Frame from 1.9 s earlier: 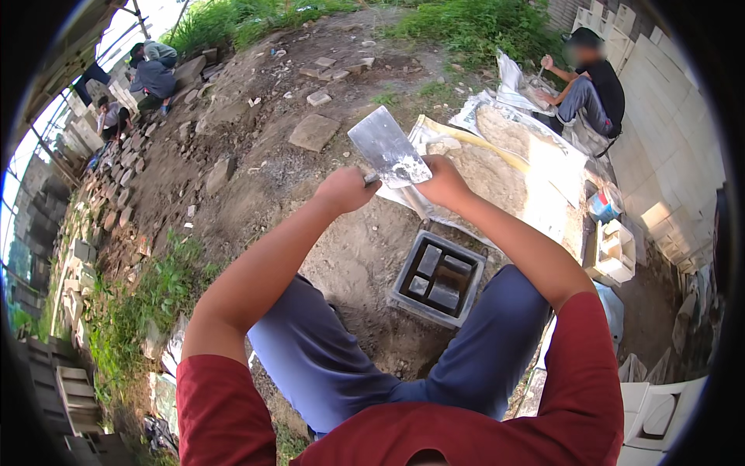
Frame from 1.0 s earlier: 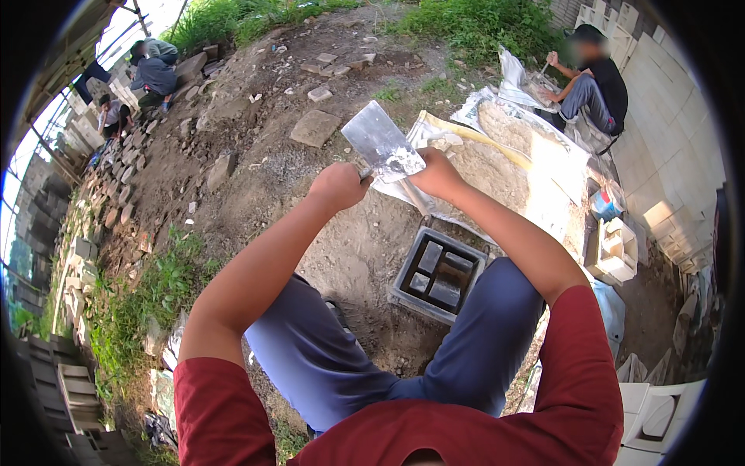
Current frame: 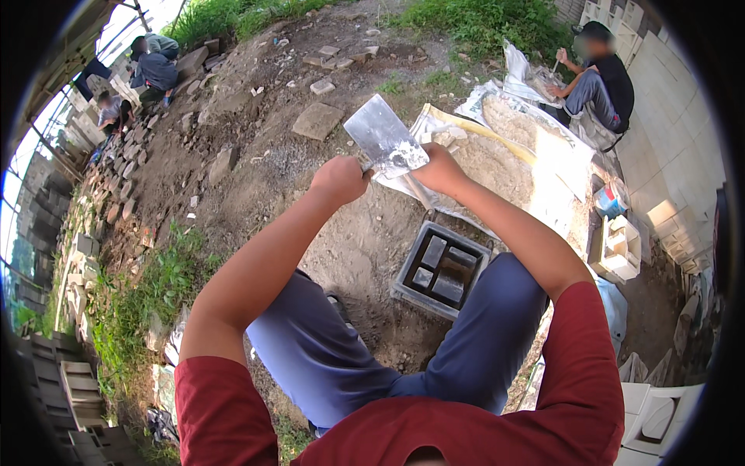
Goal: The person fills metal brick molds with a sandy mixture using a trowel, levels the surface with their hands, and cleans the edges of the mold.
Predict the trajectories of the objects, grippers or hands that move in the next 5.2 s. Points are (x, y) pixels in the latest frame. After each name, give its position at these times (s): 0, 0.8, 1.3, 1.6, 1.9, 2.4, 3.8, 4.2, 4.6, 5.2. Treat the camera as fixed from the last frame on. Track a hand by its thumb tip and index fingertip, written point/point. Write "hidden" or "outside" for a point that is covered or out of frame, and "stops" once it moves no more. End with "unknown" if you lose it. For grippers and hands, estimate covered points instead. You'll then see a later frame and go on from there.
square-bladed metal trowel: (396, 149) (405, 154) (384, 144) (387, 149) (409, 154) (392, 142) (412, 136) (401, 144) (438, 129) (457, 132)
long flat metal scraper bar with wide head: (365, 165) (358, 157) (351, 154) (354, 156) (365, 153) (362, 154) (362, 150) (371, 147) (361, 168) (410, 154)
left hand: (375, 172)/(350, 183) (367, 158)/(350, 166) (358, 156)/(342, 161) (361, 158)/(345, 161) (375, 154)/(357, 158) (368, 156)/(352, 160) (373, 153)/(359, 155) (373, 150)/(360, 151) (387, 160)/(388, 152) (405, 161)/(401, 149)
right hand: (396, 166)/(409, 161) (421, 168)/(422, 165) (387, 160)/(398, 156) (393, 166)/(403, 157) (427, 168)/(431, 165) (398, 160)/(406, 152) (425, 154)/(425, 146) (421, 157)/(418, 150) (443, 144)/(447, 138) (467, 151)/(468, 147)

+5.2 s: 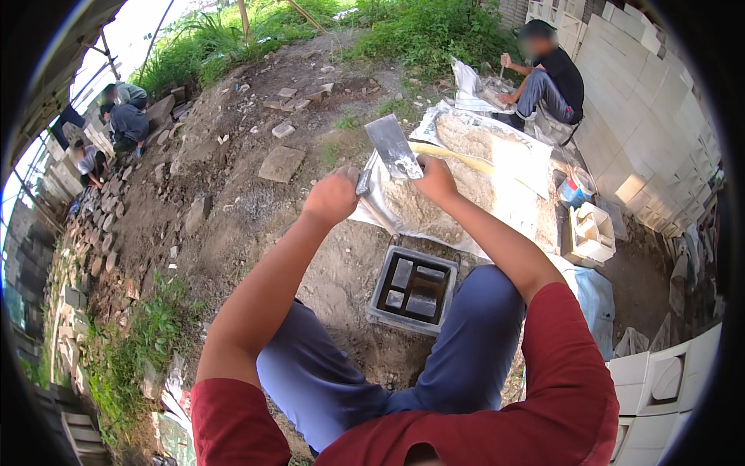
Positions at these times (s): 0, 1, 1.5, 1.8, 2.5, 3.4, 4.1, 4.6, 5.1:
square-bladed metal trowel: (400, 157) (454, 203) (486, 282) (473, 277) stops
long flat metal scraper bar with wide head: (359, 185) (350, 194) (425, 228) (438, 260) (459, 263) (506, 270) stops
left hand: (355, 193)/(350, 182) (367, 197)/(357, 187) (401, 171)/(425, 191) (398, 210)/(423, 219) (431, 225)/(450, 233) (433, 274)/(434, 254) (427, 301)/(416, 296) (422, 300)/(411, 303) (431, 301)/(420, 304)
right hand: (412, 173)/(413, 169) (466, 211)/(469, 206) (489, 294)/(494, 287) (476, 290)/(481, 283) (471, 280)/(469, 288) (502, 287)/(506, 289) (475, 300)/(483, 288) stops

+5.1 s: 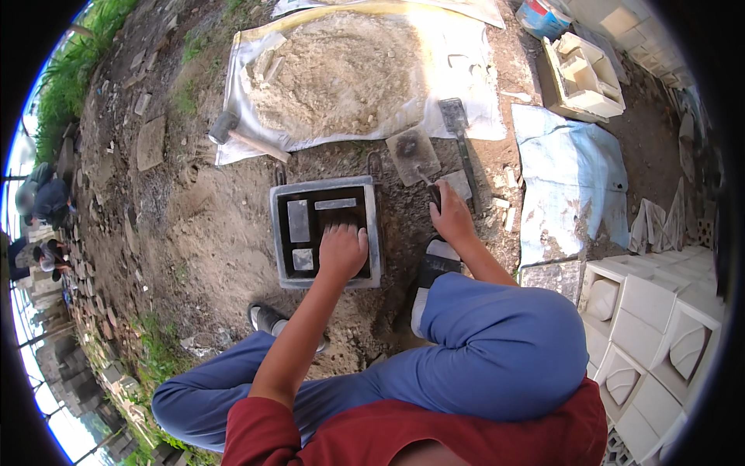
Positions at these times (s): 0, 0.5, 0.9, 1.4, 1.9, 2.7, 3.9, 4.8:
left hand: (362, 231)/(352, 235) (330, 238)/(327, 232) (285, 225)/(287, 229) (276, 226)/(286, 228) stops
right hand: (433, 204)/(439, 183) (413, 191)/(415, 179) (331, 237)/(338, 234) (340, 217)/(343, 217) (340, 211)/(345, 213) (317, 214)/(321, 209) (326, 239)/(345, 234) (320, 240)/(345, 236)

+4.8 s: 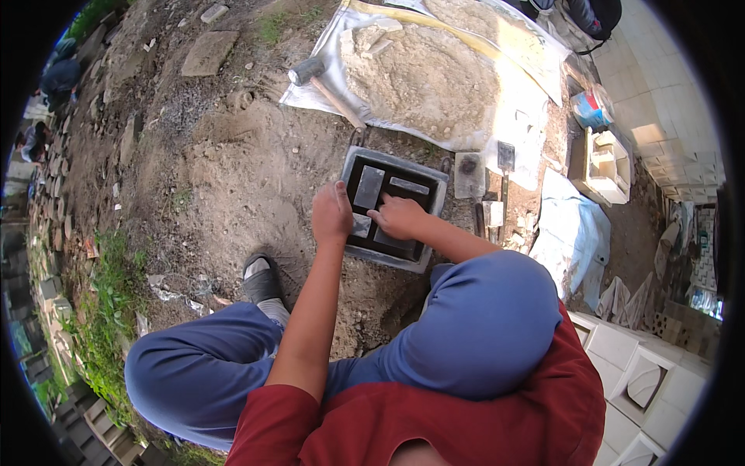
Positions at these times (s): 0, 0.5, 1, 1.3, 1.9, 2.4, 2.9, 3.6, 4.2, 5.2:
left hand: (341, 182)/(340, 193) (338, 184)/(338, 192) (368, 150)/(359, 137) (386, 146)/(377, 137) (389, 142)/(383, 140) (381, 153)/(375, 138) (357, 175)/(339, 153) (360, 177)/(340, 162) (378, 185)/(368, 158) (413, 196)/(408, 170)
right hand: (369, 215)/(387, 221) (394, 203)/(392, 208) (472, 148)/(471, 144) (435, 98)/(436, 98) (429, 78)/(433, 76) (466, 174)/(468, 175) (398, 227)/(395, 209) (385, 224)/(402, 219) (489, 205)/(489, 203) (497, 194)/(505, 198)

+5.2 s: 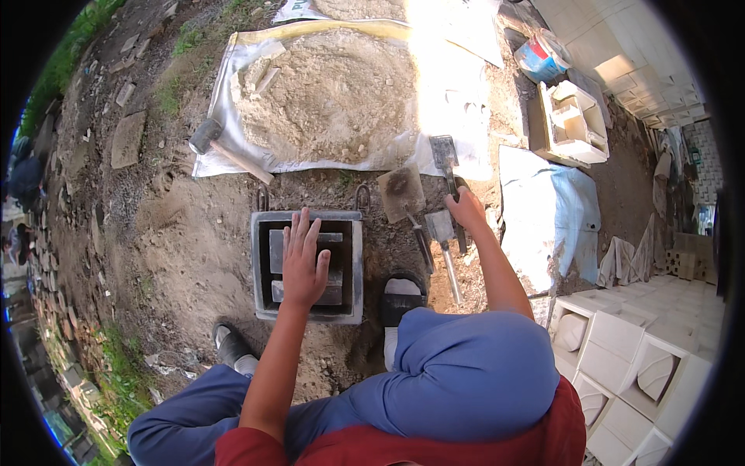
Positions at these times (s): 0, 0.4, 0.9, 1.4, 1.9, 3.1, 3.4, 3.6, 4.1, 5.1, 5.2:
long flat metal scraper bar with wide head: (452, 186) (467, 144) (495, 132) (493, 213) (443, 235) (329, 246) (333, 246) (333, 242) (330, 240) (362, 242) (345, 239)
left hand: (327, 247)/(317, 218) (267, 237)/(253, 215) (271, 237)/(254, 214) (390, 215)/(416, 208) (250, 231)/(238, 223) (263, 240)/(269, 247) stops
right hand: (448, 195)/(459, 195) (473, 144)/(461, 138) (497, 116)/(491, 123) (536, 204)/(500, 218) (432, 240)/(438, 258) (290, 254)/(313, 257) (297, 256)/(320, 261) (300, 252)/(319, 256) (292, 246)/(315, 253) (321, 245)/(343, 248) (312, 248)/(334, 250)

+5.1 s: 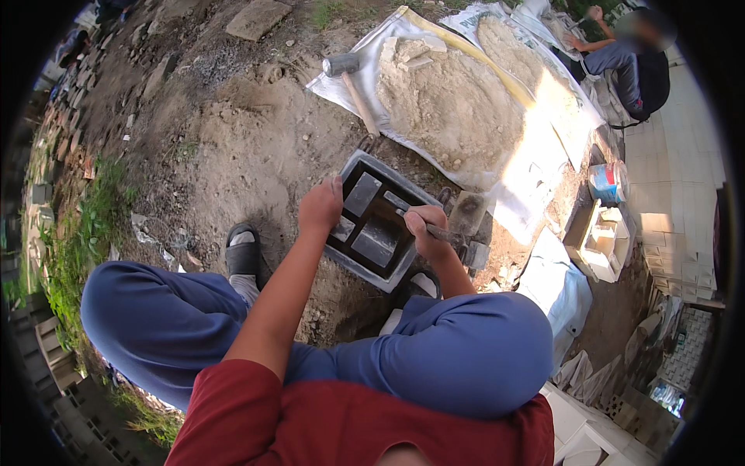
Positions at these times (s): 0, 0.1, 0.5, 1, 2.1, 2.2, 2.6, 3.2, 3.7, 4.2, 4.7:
long flat metal scraper bar with wide head: (427, 228) (416, 218) (419, 222) (412, 218) (413, 234) (413, 237) (459, 225) (427, 193) (424, 187) (396, 173) (392, 172)
left hand: (338, 178)/(332, 189) (333, 179)/(327, 190) (332, 181)/(326, 192) (334, 181)/(328, 192) (332, 181)/(326, 192) (330, 181)/(323, 192) (333, 180)/(328, 190) (329, 187)/(321, 202) (335, 186)/(327, 201) stops
right hand: (403, 210)/(415, 223) (394, 207)/(406, 220) (399, 207)/(409, 223) (391, 207)/(403, 220) (393, 222)/(406, 233) (392, 225)/(404, 237) (433, 203)/(437, 228) (401, 175)/(410, 196) (394, 168)/(400, 188) (373, 161)/(378, 179) (362, 161)/(374, 175)

